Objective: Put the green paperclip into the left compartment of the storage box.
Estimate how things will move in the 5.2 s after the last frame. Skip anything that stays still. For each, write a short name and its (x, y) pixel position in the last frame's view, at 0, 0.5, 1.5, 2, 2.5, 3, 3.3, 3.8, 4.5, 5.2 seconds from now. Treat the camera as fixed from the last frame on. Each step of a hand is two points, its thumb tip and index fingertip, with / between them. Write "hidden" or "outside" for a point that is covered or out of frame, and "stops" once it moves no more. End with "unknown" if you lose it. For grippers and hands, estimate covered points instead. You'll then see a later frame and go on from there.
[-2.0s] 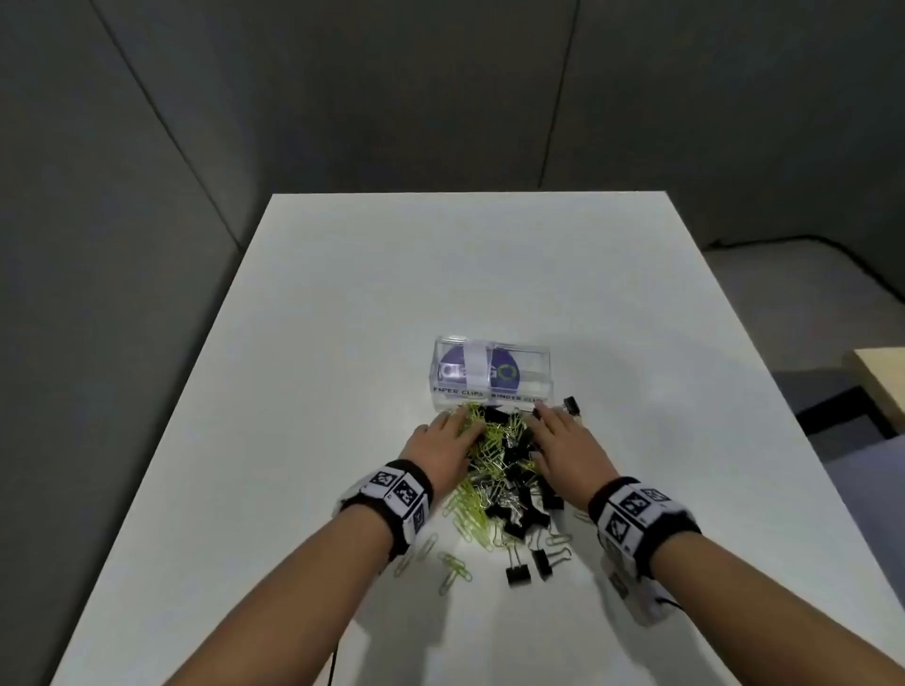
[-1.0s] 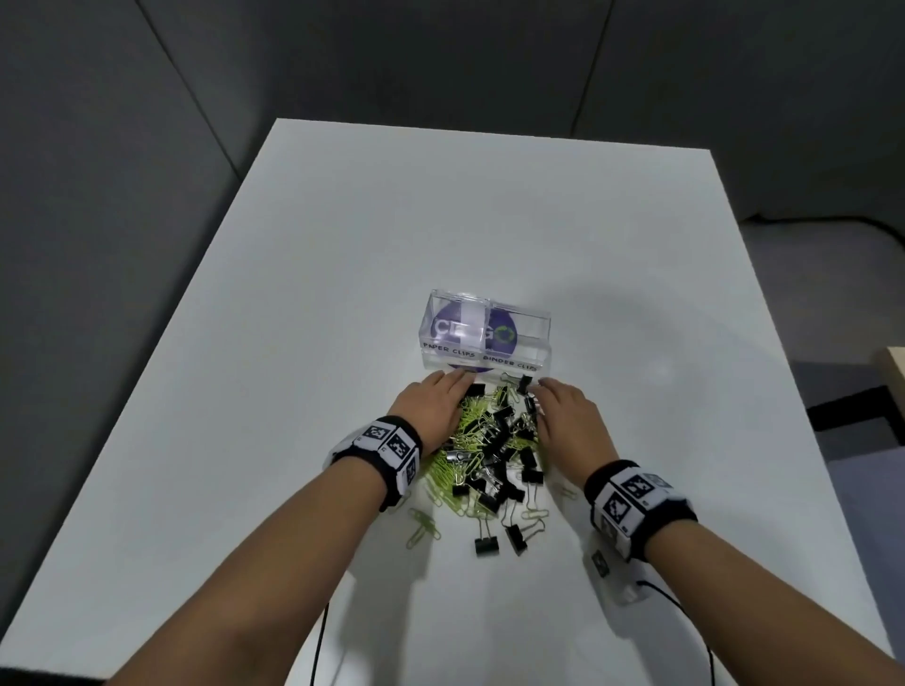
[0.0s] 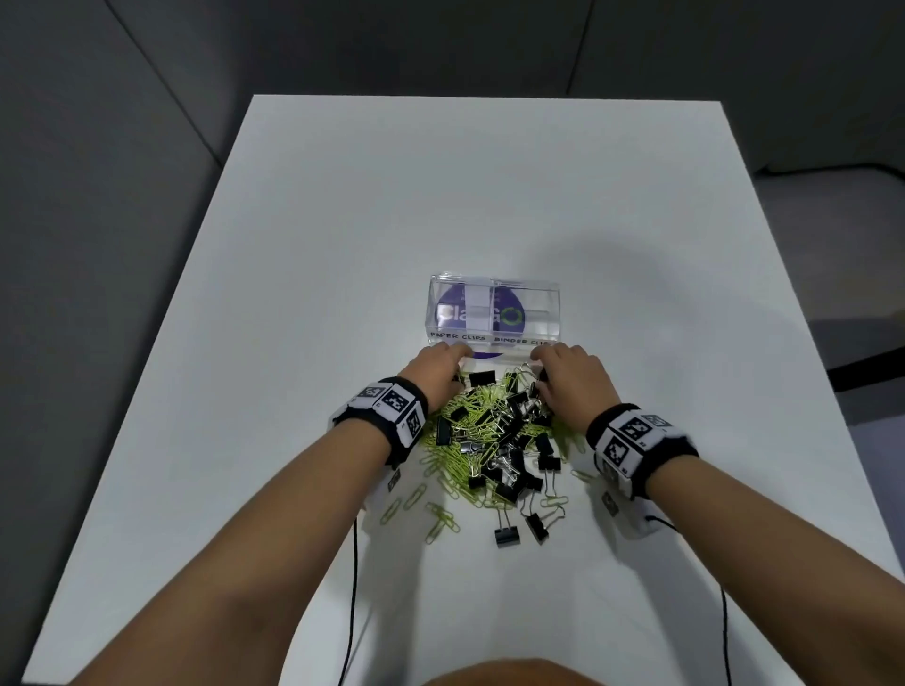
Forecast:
left hand: (460, 383)/(471, 354) (454, 383)/(459, 381) (473, 379)/(463, 379) (418, 378)/(436, 380) (445, 422)/(435, 403) (442, 418)/(440, 399) (455, 418)/(447, 395) (449, 414)/(444, 398) (450, 397)/(443, 392) (422, 401)/(395, 415)
right hand: (534, 375)/(531, 353) (530, 406)/(515, 397) (511, 387)/(524, 384) (542, 380)/(528, 376) (518, 381)/(500, 379) (506, 379)/(494, 376) (480, 396)/(474, 384) (494, 407)/(495, 390) (486, 387)/(482, 382) (489, 386)/(516, 392)

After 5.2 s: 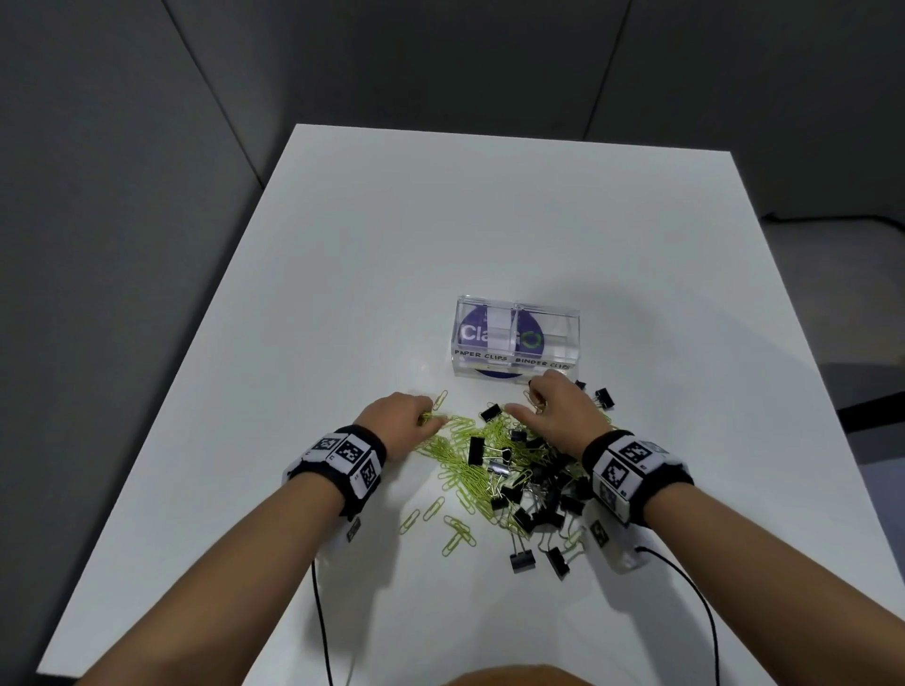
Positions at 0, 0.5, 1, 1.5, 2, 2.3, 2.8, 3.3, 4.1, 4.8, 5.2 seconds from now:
bunch of green paperclips: hidden hidden (445, 426) (450, 344) (474, 338) (488, 343) stops
left hand: (445, 413)/(418, 425) (432, 400)/(433, 402) (448, 436)/(439, 431) (459, 347)/(449, 345) (482, 306)/(483, 315) (494, 328)/(506, 313) (493, 423)/(518, 410) (489, 413)/(489, 408) (449, 412)/(453, 399) (487, 447)/(493, 410) (483, 442)/(482, 423)
right hand: (510, 402)/(536, 409) (499, 397)/(495, 405) (512, 429)/(507, 436) (501, 310)/(497, 313) (516, 317)/(503, 319) (540, 374)/(530, 375) (540, 410)/(534, 396) (535, 428)/(527, 413) (530, 411)/(532, 406) (546, 400)/(525, 392) (516, 409)/(513, 399)

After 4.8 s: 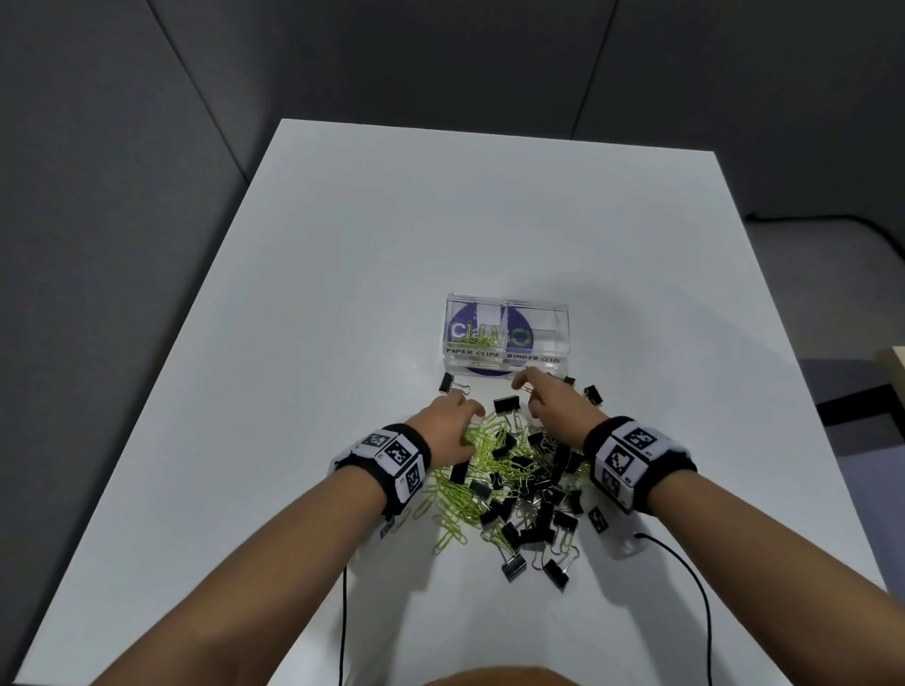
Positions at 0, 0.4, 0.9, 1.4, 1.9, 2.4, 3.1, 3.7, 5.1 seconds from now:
bunch of green paperclips: hidden hidden hidden (426, 448) (426, 448) (441, 444) (448, 438) (438, 422) hidden
left hand: (477, 444)/(482, 407) (472, 439)/(472, 420) (458, 415)/(448, 420) (427, 411)/(421, 422) (422, 419)/(420, 419) (446, 447)/(439, 430) (449, 439)/(439, 426) (436, 421)/(424, 426) (520, 338)/(522, 335)
right hand: (534, 396)/(514, 388) (505, 406)/(503, 396) (498, 422)/(489, 406) (495, 422)/(483, 410) (491, 440)/(476, 416) (508, 435)/(482, 427) (503, 439)/(494, 429) (500, 421)/(494, 422) (570, 386)/(564, 380)

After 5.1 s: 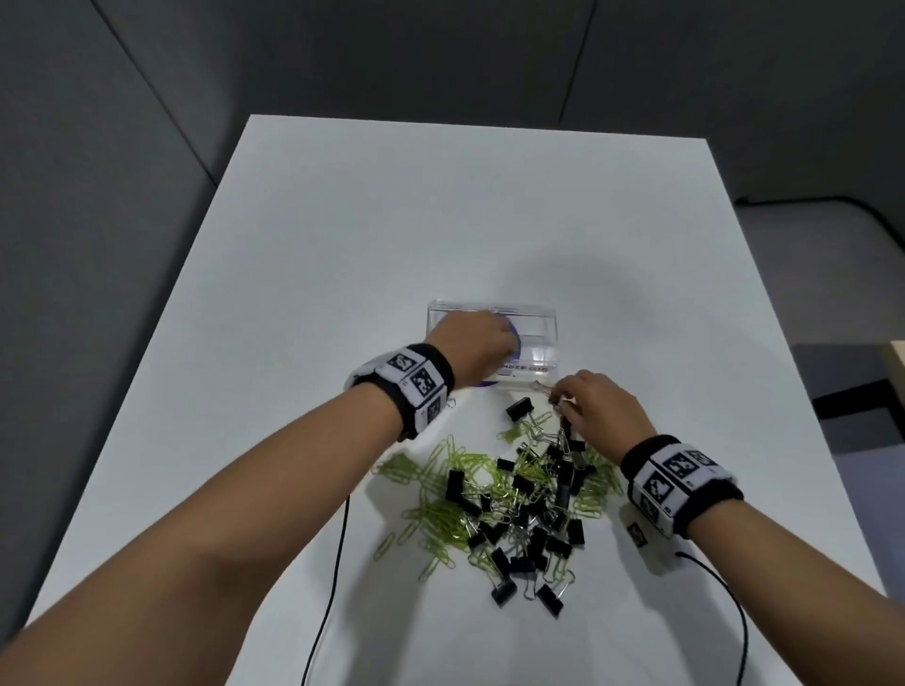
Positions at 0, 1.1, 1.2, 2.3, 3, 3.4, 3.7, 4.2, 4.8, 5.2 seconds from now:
black binder clip: (519, 409) (485, 400) (475, 402) (495, 405) stops
black binder clip: hidden hidden hidden hidden (527, 459) (527, 459) (528, 454) (544, 396) (545, 409) (545, 409)
left hand: (507, 350)/(509, 345) (433, 391)/(431, 364) (431, 389)/(438, 363) (494, 452)/(487, 436) (461, 419)/(474, 415) (473, 422)/(453, 440) (475, 440)/(481, 436) (509, 473)/(502, 450) (492, 470)/(513, 445) (497, 461)/(488, 448)
right hand: (561, 397)/(554, 390) (481, 399)/(478, 385) (487, 395)/(481, 381) (532, 434)/(533, 419) (540, 408)/(528, 405) (520, 443)/(523, 433) (522, 459)/(528, 445) (529, 406)/(534, 392) (548, 476)/(539, 460) (553, 466)/(555, 459)

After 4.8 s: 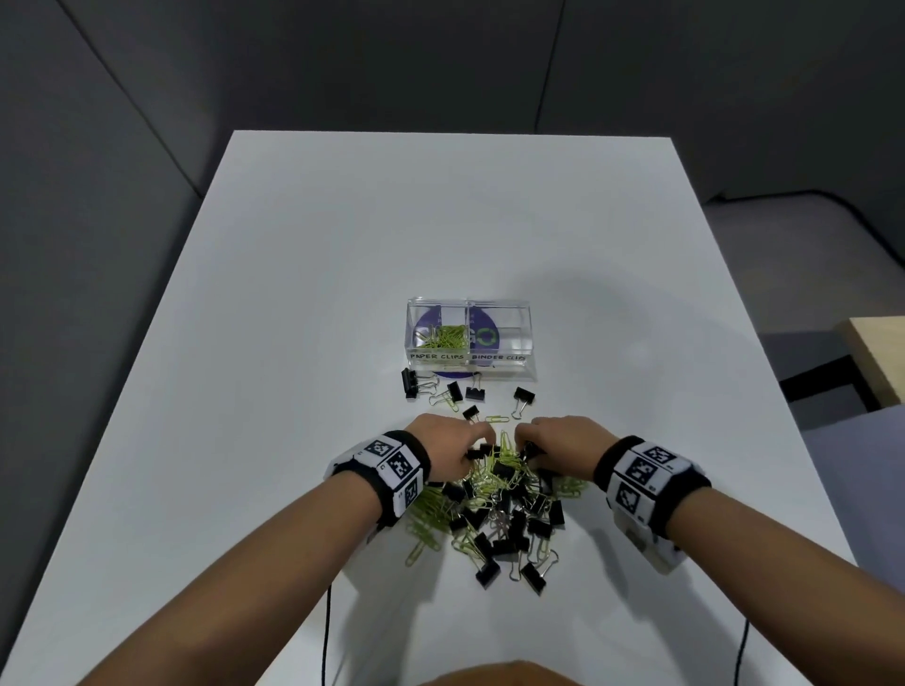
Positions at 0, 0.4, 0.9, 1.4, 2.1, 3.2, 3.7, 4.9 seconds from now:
small black binder clip: (479, 453) (482, 450) (436, 388) (434, 369) stops
small black binder clip: (532, 450) (542, 445) (522, 383) (494, 387) stops
bunch of green paperclips: hidden hidden hidden hidden hidden (453, 447) (463, 439) (463, 356)
left hand: (473, 455)/(493, 431) (478, 446)/(470, 436) (435, 386)/(426, 384) (435, 401)/(455, 387) (440, 405)/(433, 402) (430, 445)/(423, 434) (438, 454)/(438, 432) (413, 406)/(427, 398)
right hand: (528, 458)/(519, 444) (532, 448)/(534, 443) (520, 366)/(533, 372) (513, 375)/(517, 370) (501, 433)/(508, 432) (450, 454)/(454, 431) (458, 454)/(458, 428) (454, 359)/(468, 371)

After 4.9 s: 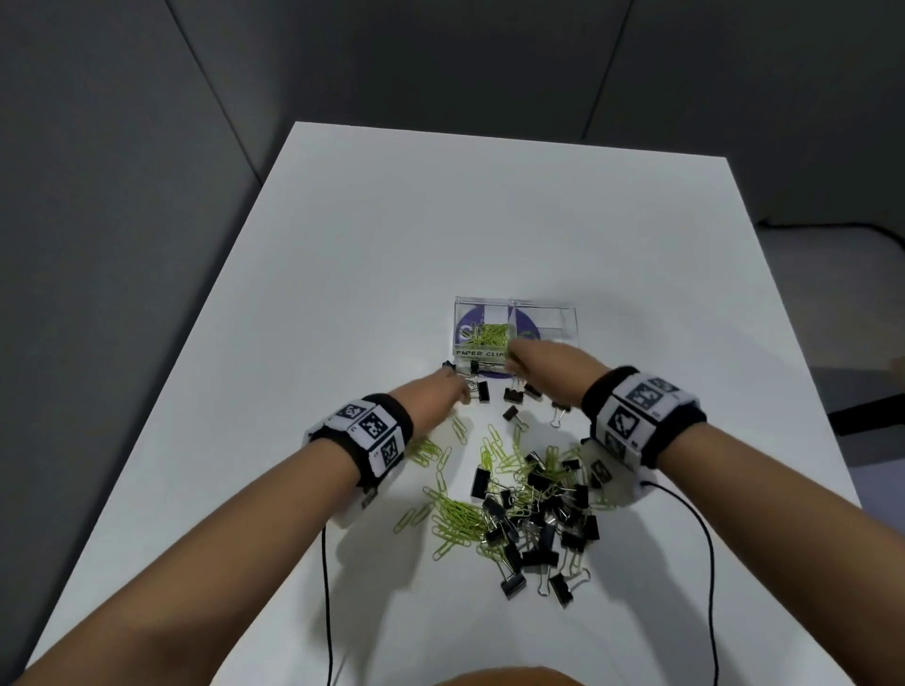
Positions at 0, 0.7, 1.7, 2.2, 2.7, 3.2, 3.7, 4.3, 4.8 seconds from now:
bunch of green paperclips: (509, 356) (486, 335) (486, 335) hidden hidden hidden hidden hidden hidden
bunch of green paperclips: (426, 451) (426, 451) (427, 458) (440, 455) (442, 444) (440, 446) (442, 438) (444, 336) (489, 323)
bunch of green paperclips: (458, 521) (458, 521) (458, 521) (458, 521) (446, 519) (491, 469) (502, 446) (492, 316) (487, 336)
left hand: (454, 401)/(466, 395) (482, 299)/(484, 307) (410, 461)/(440, 440) (435, 457)/(438, 441) (433, 443)/(437, 432) (426, 442)/(434, 428) (425, 438)/(435, 429) (439, 328)/(444, 334) (490, 313)/(490, 314)
right hand: (501, 358)/(513, 371) (502, 300)/(494, 298) (507, 496)/(494, 461) (528, 514)/(512, 498) (453, 555)/(447, 502) (518, 470)/(483, 464) (508, 448)/(492, 441) (501, 309)/(488, 311) (542, 335)/(531, 337)

